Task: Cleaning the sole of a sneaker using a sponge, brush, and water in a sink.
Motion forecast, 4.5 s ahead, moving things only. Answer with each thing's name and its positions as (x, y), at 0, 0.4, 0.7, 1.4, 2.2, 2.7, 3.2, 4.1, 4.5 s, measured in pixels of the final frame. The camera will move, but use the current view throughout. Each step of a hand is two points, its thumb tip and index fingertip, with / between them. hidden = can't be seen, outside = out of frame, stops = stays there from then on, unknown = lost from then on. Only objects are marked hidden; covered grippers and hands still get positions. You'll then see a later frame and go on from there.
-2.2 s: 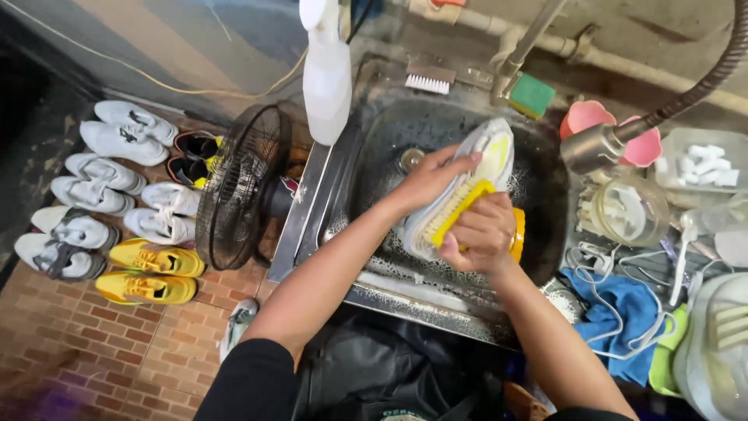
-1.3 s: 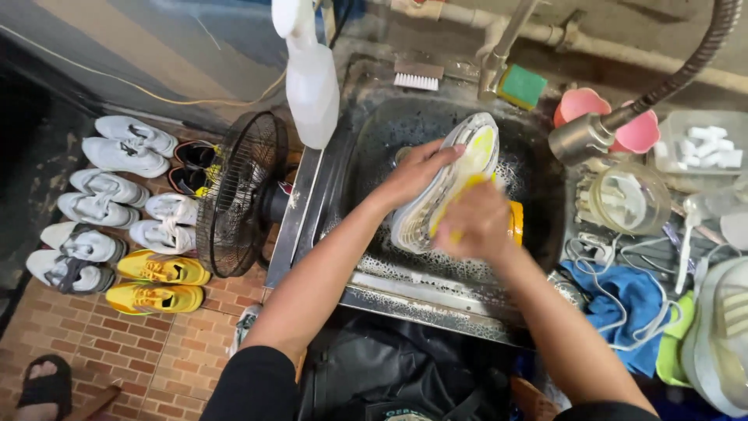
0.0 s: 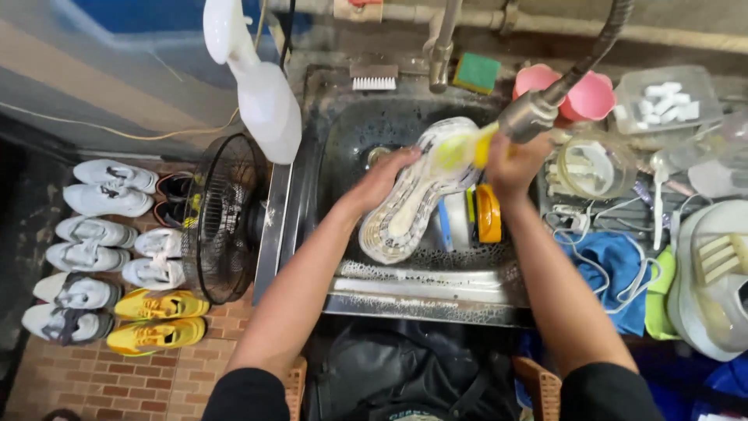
white and grey sneaker with yellow heel patch: (418, 191) (419, 185) (413, 181) (412, 184) (391, 169) (401, 173) (393, 160) (414, 181) (415, 186)
yellow scrub brush: (482, 146) (503, 134) (475, 145) (434, 190) (419, 204) (430, 177) (410, 207) (435, 175) (451, 161)
left hand: (424, 150)/(435, 157) (412, 140)/(426, 159) (409, 136)/(422, 151) (421, 136)/(421, 147) (385, 121)/(394, 127) (402, 132)/(397, 131) (404, 136)/(393, 128) (421, 143)/(425, 136) (424, 145)/(433, 146)
right hand: (493, 133)/(493, 138) (531, 124)/(517, 133) (472, 135)/(476, 153) (420, 180)/(435, 193) (400, 239)/(427, 242) (417, 209)/(438, 212) (386, 240)/(401, 238) (433, 165)/(443, 175) (439, 169)/(456, 180)

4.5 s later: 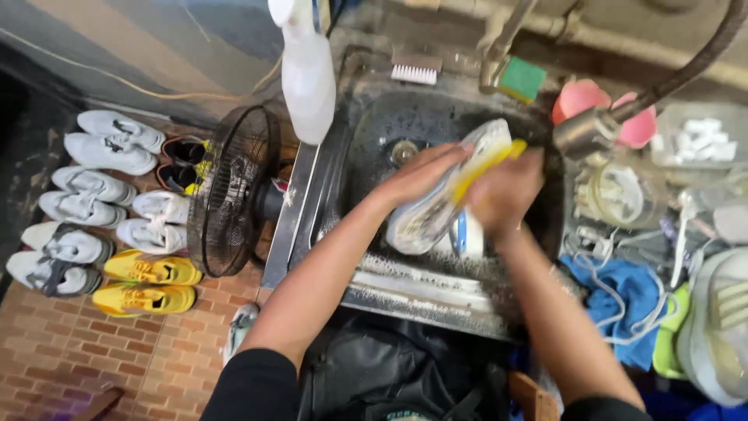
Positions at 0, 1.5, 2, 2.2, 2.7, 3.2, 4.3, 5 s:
white and grey sneaker with yellow heel patch: (445, 191) (450, 182) (440, 178) (448, 180) (441, 165) (438, 168) (425, 158) (441, 170)
yellow scrub brush: (486, 171) (530, 149) (502, 176) (504, 176) (454, 195) (458, 181) (448, 191) (484, 165)
left hand: (465, 151)/(468, 153) (471, 178)/(480, 163) (460, 174)/(472, 159) (465, 181)/(478, 168) (446, 147)/(453, 124) (444, 136)/(443, 123) (441, 133)/(423, 123) (448, 142)/(441, 125)
right hand: (474, 177)/(487, 191) (527, 138)/(540, 138) (481, 168)/(492, 174) (499, 167)/(508, 175) (432, 203)/(442, 214) (440, 202)/(457, 216) (408, 238)/(426, 234) (458, 183)/(474, 196)

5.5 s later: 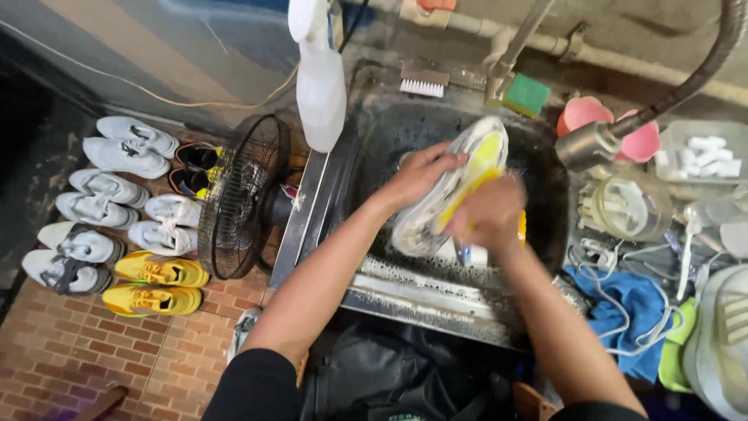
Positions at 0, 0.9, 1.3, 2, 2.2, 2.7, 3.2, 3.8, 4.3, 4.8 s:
white and grey sneaker with yellow heel patch: (450, 188) (454, 196) (461, 196) (453, 191) (448, 188) (432, 183) (431, 179) (444, 188) (446, 205) (442, 198)
yellow scrub brush: (470, 195) (511, 180) (538, 163) (544, 164) (483, 193) (458, 225) (445, 247) (455, 232) (463, 207) (475, 184)
left hand: (472, 160)/(467, 150) (469, 181)/(478, 165) (464, 202)/(475, 175) (453, 152)/(460, 170) (450, 142)/(461, 161) (437, 142)/(459, 160) (416, 143)/(438, 152) (436, 147)/(438, 144) (466, 170)/(468, 168) (460, 159)/(458, 156)
right hand: (451, 213)/(469, 222) (509, 188)/(514, 200) (548, 165)/(543, 176) (572, 150)/(555, 158) (486, 193)/(485, 213) (448, 245)/(459, 253) (434, 269)/(455, 273) (438, 255)/(459, 261) (451, 221)/(470, 234) (447, 204)/(476, 213)

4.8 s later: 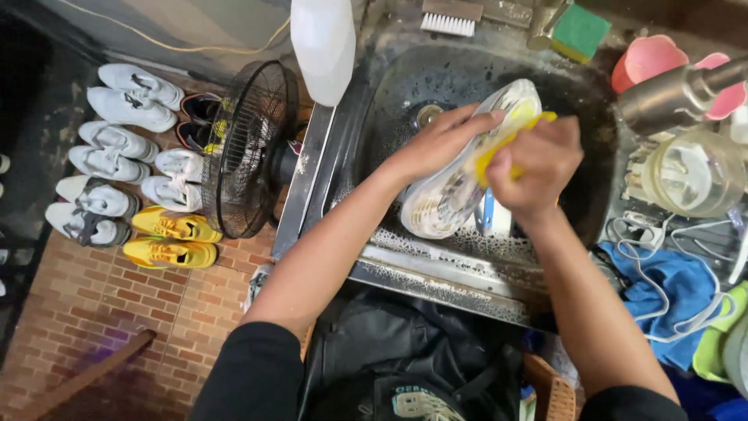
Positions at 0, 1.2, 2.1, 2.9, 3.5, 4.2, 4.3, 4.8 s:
white and grey sneaker with yellow heel patch: (467, 161) (448, 152) (458, 148) (463, 169) (472, 166) (482, 177) (477, 177) (468, 183)
yellow scrub brush: (510, 146) (482, 170) (484, 167) (470, 181) (545, 141) (573, 135) (552, 148) (567, 138)
left hand: (494, 114)/(490, 109) (480, 106)/(462, 96) (491, 108)/(473, 99) (504, 118)/(503, 119) (501, 131)/(506, 118) (502, 165)/(513, 151) stops
right hand: (474, 170)/(507, 181) (441, 192)/(466, 212) (442, 203)/(461, 206) (457, 196)/(476, 211) (544, 140)/(543, 157) (595, 117)/(578, 138) (565, 136)/(553, 160) (590, 125)/(579, 143)

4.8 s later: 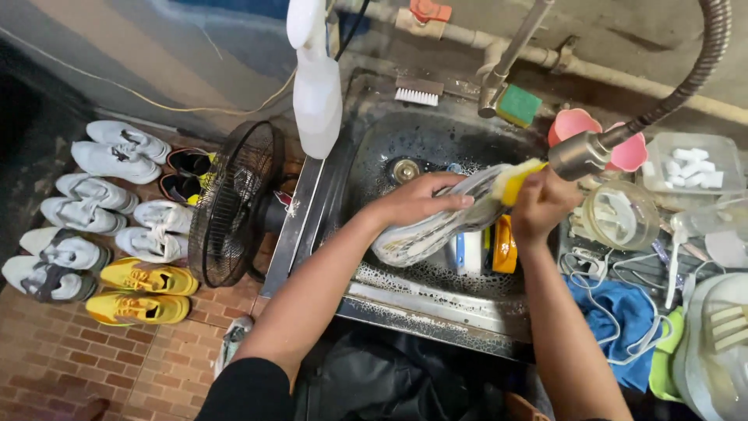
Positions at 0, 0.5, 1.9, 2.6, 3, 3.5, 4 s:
white and grey sneaker with yellow heel patch: (442, 218) (451, 209) (453, 201) (449, 201) (444, 207) (434, 192) (435, 193)
yellow scrub brush: (520, 181) (533, 169) (525, 172) (522, 166) (489, 177) (464, 200) (441, 223)
left hand: (465, 204)/(474, 190) (469, 202)/(473, 183) (465, 218)/(468, 184) (471, 205)/(472, 177) (462, 169)/(461, 162) (471, 172)/(449, 155) (450, 171)/(445, 157)
right hand: (536, 171)/(530, 186) (545, 163)/(534, 175) (534, 170)/(531, 196) (529, 173)/(526, 194) (483, 174)/(489, 193) (430, 211)/(449, 225) (419, 225)/(438, 238)

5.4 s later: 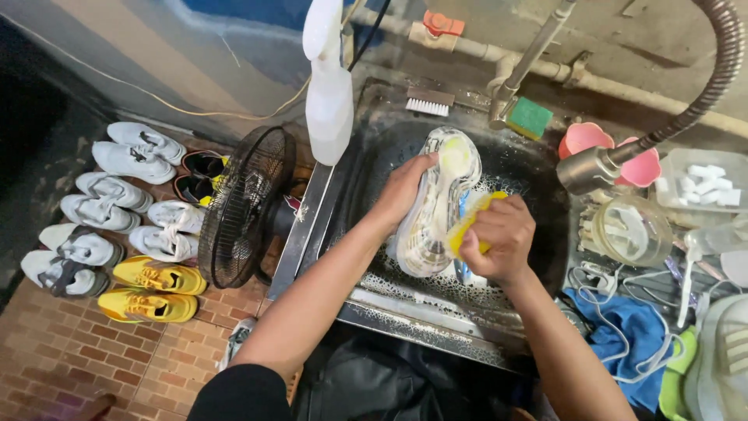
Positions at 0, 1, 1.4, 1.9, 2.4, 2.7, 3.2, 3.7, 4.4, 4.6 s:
white and grey sneaker with yellow heel patch: (436, 202) (450, 247) (451, 220) (443, 216) (442, 216) (435, 202) (441, 199) (440, 200) (448, 219) (448, 217)
yellow scrub brush: (475, 222) (516, 198) (553, 189) (488, 216) (511, 202) (498, 225) (461, 265) (456, 249) (462, 229) (471, 221)
left hand: (447, 155)/(441, 159) (486, 210)/(490, 220) (471, 171)/(466, 193) (450, 168)/(454, 186) (440, 164)/(451, 183) (432, 166)/(446, 183) (423, 161)/(442, 176) (434, 158)/(434, 159) (467, 172)/(465, 178) (465, 170)/(464, 174)
right hand: (457, 243)/(475, 259) (527, 181)/(527, 196) (554, 181)/(546, 184) (492, 202)/(492, 224) (514, 203)/(508, 221) (481, 255)/(484, 265) (448, 289)/(467, 297) (448, 260)/(468, 274) (456, 235)/(473, 250) (459, 230)/(474, 247)

